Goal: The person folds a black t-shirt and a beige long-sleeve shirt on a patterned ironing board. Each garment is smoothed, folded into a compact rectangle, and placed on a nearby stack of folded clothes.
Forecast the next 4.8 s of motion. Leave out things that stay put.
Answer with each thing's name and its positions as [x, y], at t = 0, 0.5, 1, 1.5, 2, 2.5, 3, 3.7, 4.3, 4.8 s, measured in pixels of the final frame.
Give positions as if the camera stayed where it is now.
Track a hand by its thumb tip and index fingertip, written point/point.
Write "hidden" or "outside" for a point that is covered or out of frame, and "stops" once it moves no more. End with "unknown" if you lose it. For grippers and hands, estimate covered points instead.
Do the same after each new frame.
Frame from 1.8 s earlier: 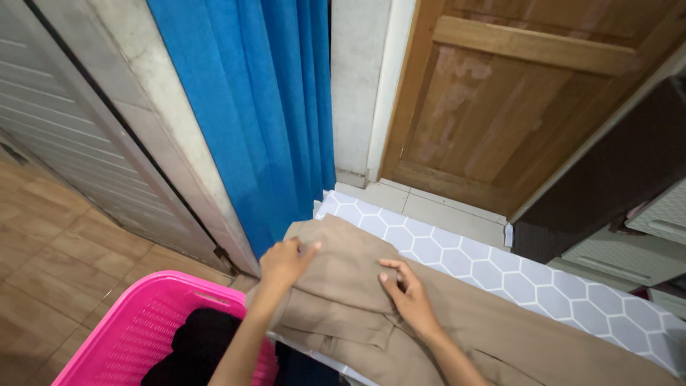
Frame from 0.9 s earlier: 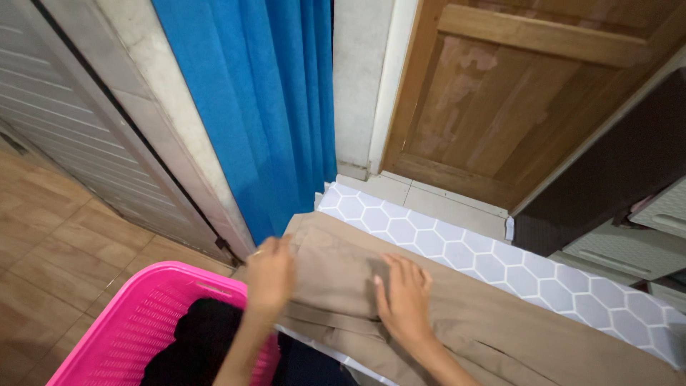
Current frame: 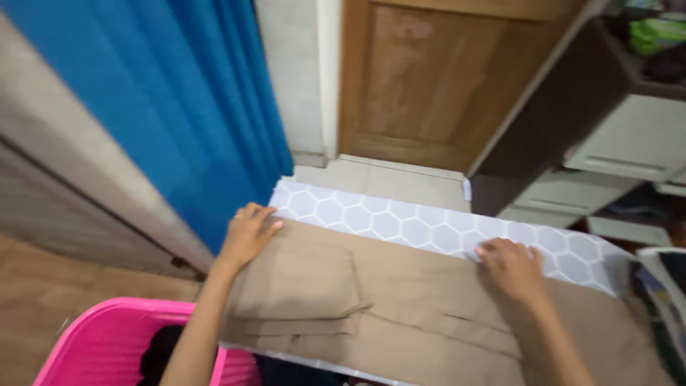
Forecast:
beige long-sleeve shirt: [413, 311] [395, 310] [389, 295] [421, 294] [421, 294] [421, 294] [409, 287] [353, 287] [346, 287] [348, 289]
left hand: [280, 225]/[273, 210] [251, 199]/[241, 197] [259, 200]/[251, 199] [409, 281]/[411, 252] [539, 325]/[543, 289] [541, 336]/[529, 285] [540, 334]/[532, 288] [422, 267]/[433, 263] [401, 304]/[413, 254] [396, 313]/[400, 252]
right hand: [477, 252]/[483, 245] [529, 275]/[545, 275] [517, 279]/[527, 281] [560, 313]/[572, 288] [589, 296]/[615, 283] [578, 309]/[598, 288] [575, 347]/[637, 345] [463, 307]/[513, 263] [448, 317]/[469, 286] [448, 278]/[471, 254]

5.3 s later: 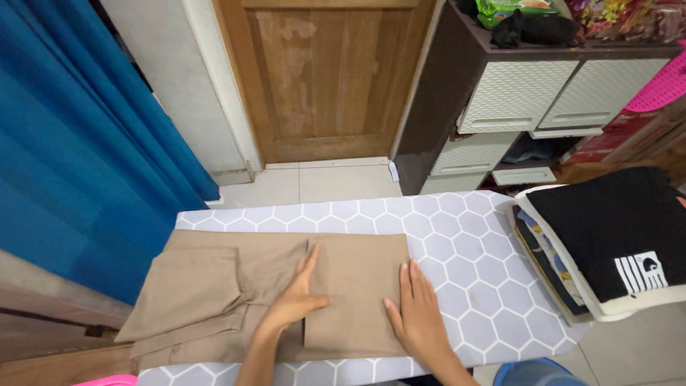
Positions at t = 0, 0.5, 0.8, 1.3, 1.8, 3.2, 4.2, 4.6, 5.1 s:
beige long-sleeve shirt: [279, 297] [280, 300] [285, 298] [383, 271] [341, 270] [333, 274] [333, 274] [336, 275] [342, 248]
left hand: [329, 301]/[317, 246] [398, 284]/[360, 297] [397, 278]/[389, 279] [485, 226]/[469, 237] [287, 256]/[295, 256] [301, 275]/[273, 242] [282, 230]/[272, 209] [248, 292]/[253, 263] [260, 237]/[305, 221]
right hand: [388, 302]/[407, 267] [387, 321]/[397, 291] [383, 340]/[398, 331] [378, 323]/[385, 288] [359, 313]/[361, 293] [393, 289]/[417, 253] [377, 252]/[398, 220] [400, 283]/[424, 248] [365, 266]/[342, 258]

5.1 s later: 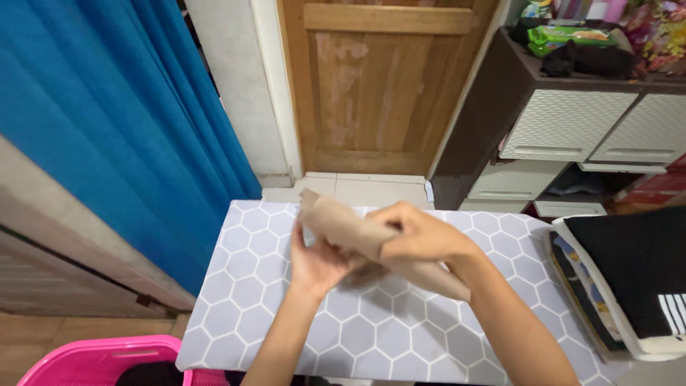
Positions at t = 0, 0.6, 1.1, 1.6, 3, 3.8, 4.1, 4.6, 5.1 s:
beige long-sleeve shirt: [370, 241] [361, 273] [359, 273] [359, 273] [359, 273] [359, 277] [354, 276] [412, 265] outside
left hand: [297, 223]/[338, 216] [310, 212]/[290, 202] [392, 317]/[355, 269] [401, 368]/[393, 319] [334, 207]/[311, 186] [327, 332]/[291, 293] [318, 290]/[312, 273] [384, 263]/[380, 234] [586, 140]/[606, 161]
right hand: [391, 256]/[370, 247] [365, 346]/[351, 316] [366, 234]/[386, 212] [379, 264]/[397, 234] [357, 207]/[381, 191] [403, 305]/[427, 269] [385, 242]/[377, 248] [460, 257]/[448, 241] outside

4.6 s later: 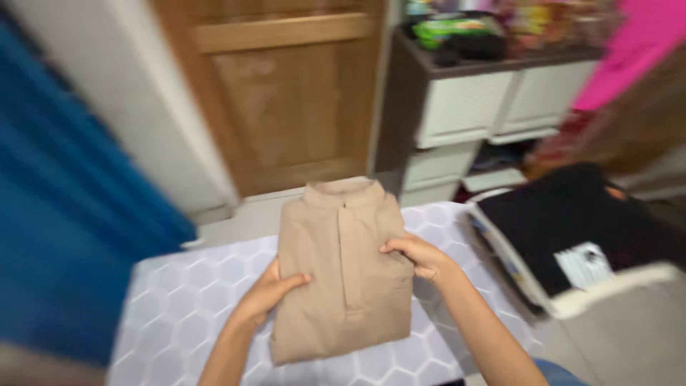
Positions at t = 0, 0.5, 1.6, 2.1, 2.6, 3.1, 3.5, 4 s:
beige long-sleeve shirt: [343, 270] [562, 184] [576, 204] [563, 209] stops
left hand: [310, 278]/[305, 249] [456, 117]/[481, 131] [548, 220]/[546, 199] [566, 258]/[554, 206] [288, 316]/[257, 281] outside outside outside
right hand: [385, 249]/[374, 236] [635, 198]/[622, 191] [594, 199]/[636, 182] [545, 192]/[561, 170] [341, 298]/[336, 254] outside/[108, 366] outside outside

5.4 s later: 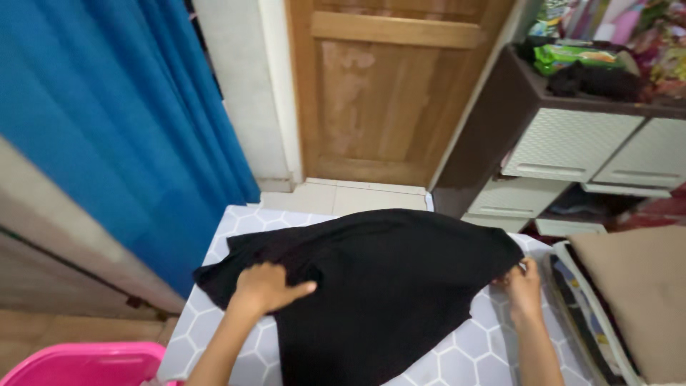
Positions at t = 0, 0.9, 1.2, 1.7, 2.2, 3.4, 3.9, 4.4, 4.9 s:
black t-shirt: [364, 284] [405, 257] [412, 266] [328, 257] [324, 276] [310, 247] [315, 257] [345, 237] [405, 183]
left hand: [313, 288]/[279, 284] [362, 230]/[349, 190] [350, 261]/[338, 251] [179, 213]/[187, 206] [303, 306]/[296, 289] [182, 280]/[194, 282] [253, 278]/[249, 272] [260, 287]/[263, 257] [247, 139]/[240, 122]
right hand: [510, 257]/[514, 253] [521, 272]/[528, 269] [508, 314]/[509, 284] [447, 314]/[422, 281] [396, 249]/[395, 239] [469, 217]/[465, 207] [459, 253]/[465, 255] [535, 189]/[532, 188] [664, 156]/[652, 159]

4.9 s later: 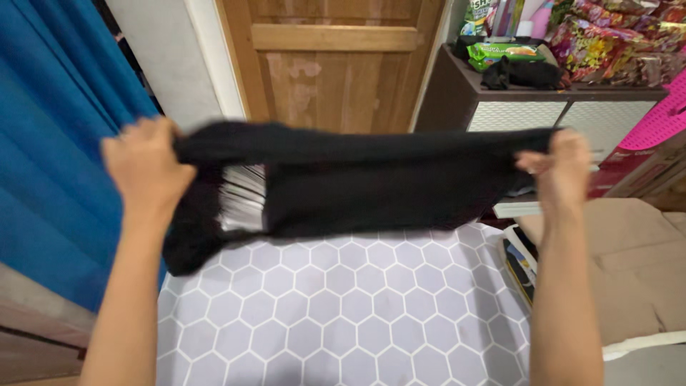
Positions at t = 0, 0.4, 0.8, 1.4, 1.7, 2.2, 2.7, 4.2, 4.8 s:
black t-shirt: [348, 182] [336, 155] [344, 185] [323, 230] [319, 262] [323, 278] [329, 291] [329, 291] [335, 285]
left hand: [184, 155]/[173, 140] [160, 113]/[150, 90] [168, 148]/[167, 140] [155, 230]/[151, 224] [183, 327]/[184, 306] [180, 384]/[174, 353] [279, 306]/[270, 290] [338, 255]/[321, 228] [321, 226]/[313, 228]
right hand: [565, 133]/[557, 136] [539, 121]/[537, 117] [513, 136]/[512, 133] [513, 240]/[505, 243] [477, 277]/[478, 276] [497, 299]/[510, 305] [405, 292]/[408, 267] [443, 223]/[459, 207] [462, 216]/[469, 219]

